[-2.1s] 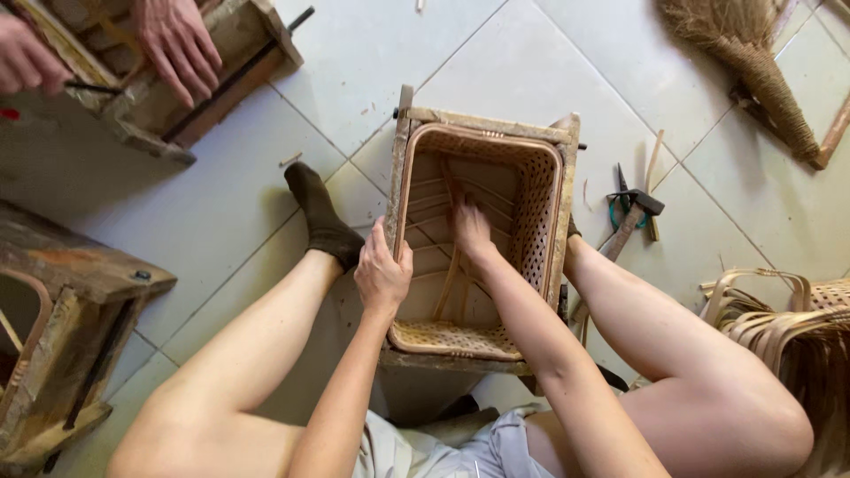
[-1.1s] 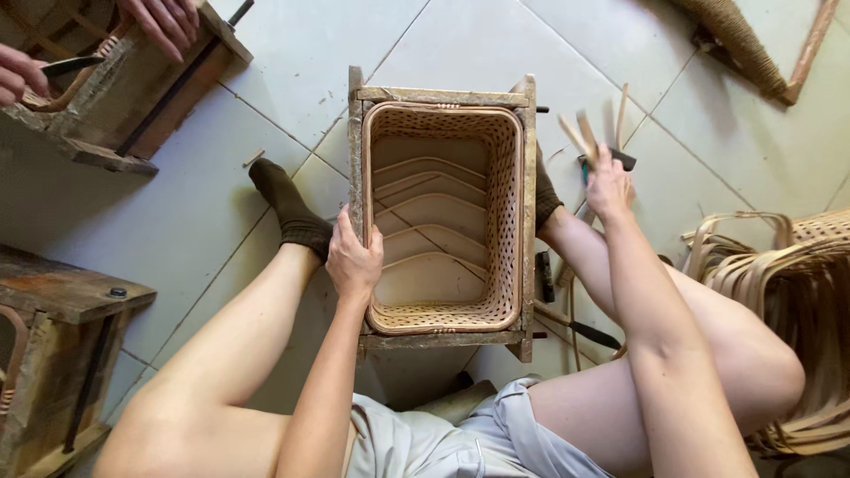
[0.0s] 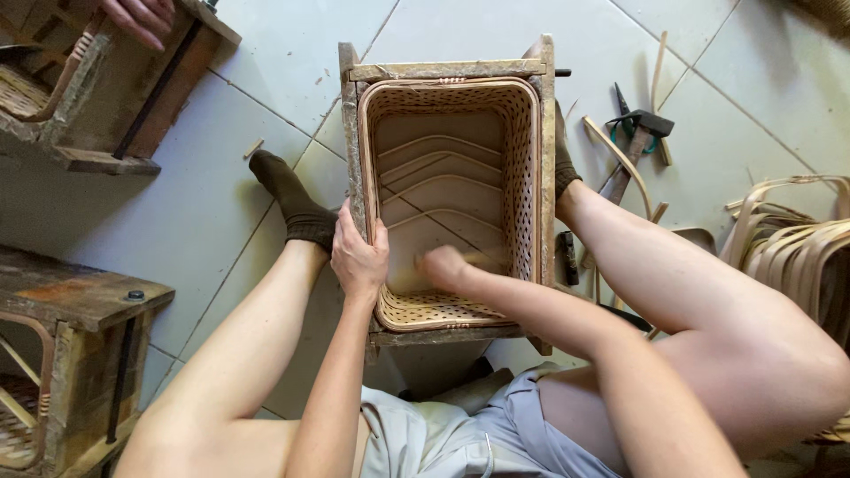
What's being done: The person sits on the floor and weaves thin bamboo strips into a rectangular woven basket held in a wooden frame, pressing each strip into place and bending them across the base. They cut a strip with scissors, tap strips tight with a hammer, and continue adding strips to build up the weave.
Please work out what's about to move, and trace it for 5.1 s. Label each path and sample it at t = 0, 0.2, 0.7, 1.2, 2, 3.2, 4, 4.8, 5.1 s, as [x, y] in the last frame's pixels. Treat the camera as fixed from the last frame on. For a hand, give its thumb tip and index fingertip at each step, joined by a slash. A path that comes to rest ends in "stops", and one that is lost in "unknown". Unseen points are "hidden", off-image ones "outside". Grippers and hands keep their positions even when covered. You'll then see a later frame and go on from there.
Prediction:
woven basket in wooden frame: [449, 202] [444, 203] [440, 202] [441, 203] [440, 209] [448, 216] [456, 215] [465, 216] [450, 210]
bunch of short bamboo strips: [458, 255] [453, 223] [447, 242] [435, 183] [425, 191] [442, 161] [445, 154] [457, 165] [462, 197]
left hand: [378, 220]/[347, 197] [376, 221]/[343, 198] [371, 220]/[340, 198] [371, 222]/[340, 198] [372, 237]/[344, 211] [375, 237]/[346, 215] [381, 236]/[351, 215] [386, 243]/[354, 221] [386, 223]/[347, 198]
right hand: [426, 270]/[427, 265] [418, 239]/[410, 227] [420, 239]/[420, 235] [398, 185]/[397, 167] [400, 181]/[393, 168] [394, 174]/[387, 163] [409, 169]/[398, 144] [414, 186]/[409, 180] [435, 223]/[439, 217]

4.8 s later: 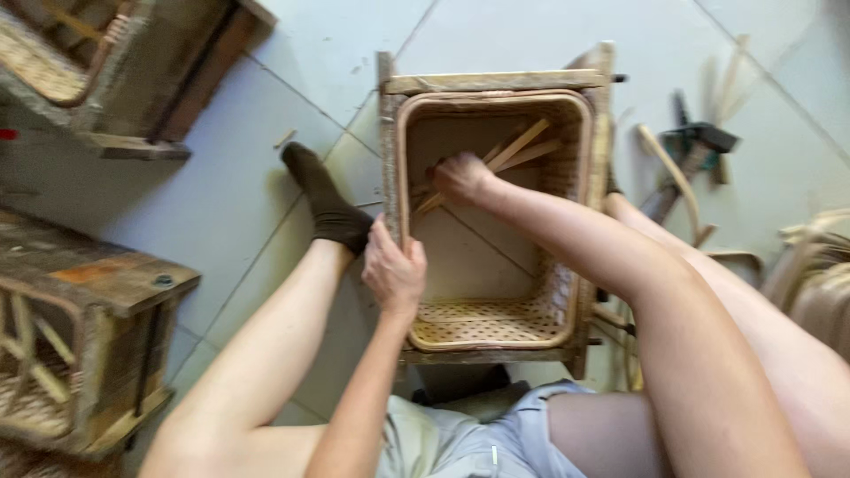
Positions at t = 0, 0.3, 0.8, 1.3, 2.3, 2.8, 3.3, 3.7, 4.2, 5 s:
woven basket in wooden frame: [494, 219] [479, 212] [469, 208] [467, 209] [470, 211] [470, 211] [459, 195] [452, 215] [469, 263] [464, 252]
bunch of short bamboo strips: [489, 163] [495, 204] [670, 117] [691, 173] stops
rectangular bamboo hoop: hidden hidden hidden [463, 210] [466, 208] [491, 237] [747, 144] [716, 153] stops
small dark metal wrench: [595, 275] [595, 275] [595, 275] [595, 275] [595, 275] hidden hidden hidden [607, 239] hidden
left hand: [409, 239]/[379, 215] [411, 219]/[373, 192] [565, 315]/[513, 312] [563, 314]/[515, 290] [453, 239]/[421, 220] [427, 227]/[422, 202] [485, 324]/[506, 281] [466, 332]/[492, 304] [416, 171]/[422, 127] [386, 136]/[380, 145]
right hand: [441, 179]/[436, 172] [461, 223]/[466, 218] [648, 139]/[666, 132] [507, 240]/[512, 210] [511, 273]/[526, 257] [492, 330]/[512, 314] [697, 192]/[702, 181] [622, 229]/[629, 217] [587, 246]/[593, 230] [530, 154]/[548, 151]

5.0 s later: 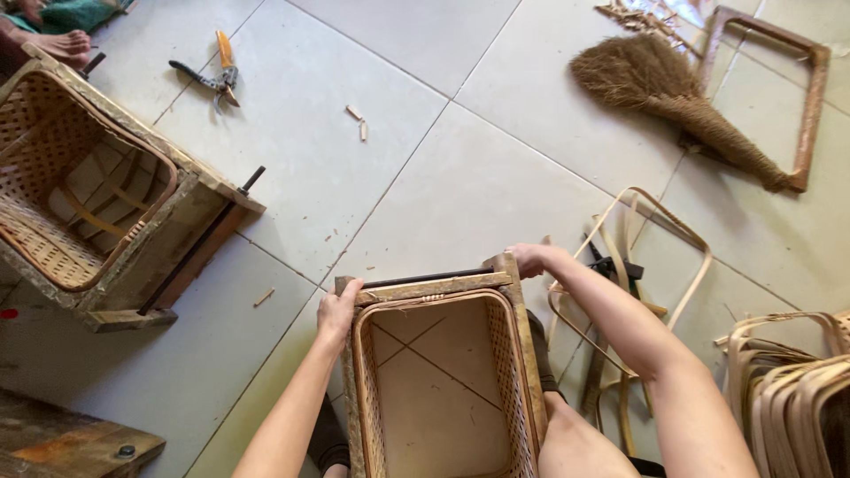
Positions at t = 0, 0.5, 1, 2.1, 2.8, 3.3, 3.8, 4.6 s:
woven basket in wooden frame: [441, 382] [441, 388] [444, 389] [443, 396] [444, 396] stops
right hand: [488, 285]/[503, 281] [487, 254]/[494, 250] [488, 276]/[494, 263] [486, 258]/[498, 250] [495, 264]/[504, 253] [489, 283]/[490, 267] [487, 270]/[489, 258] [493, 278]/[493, 263]

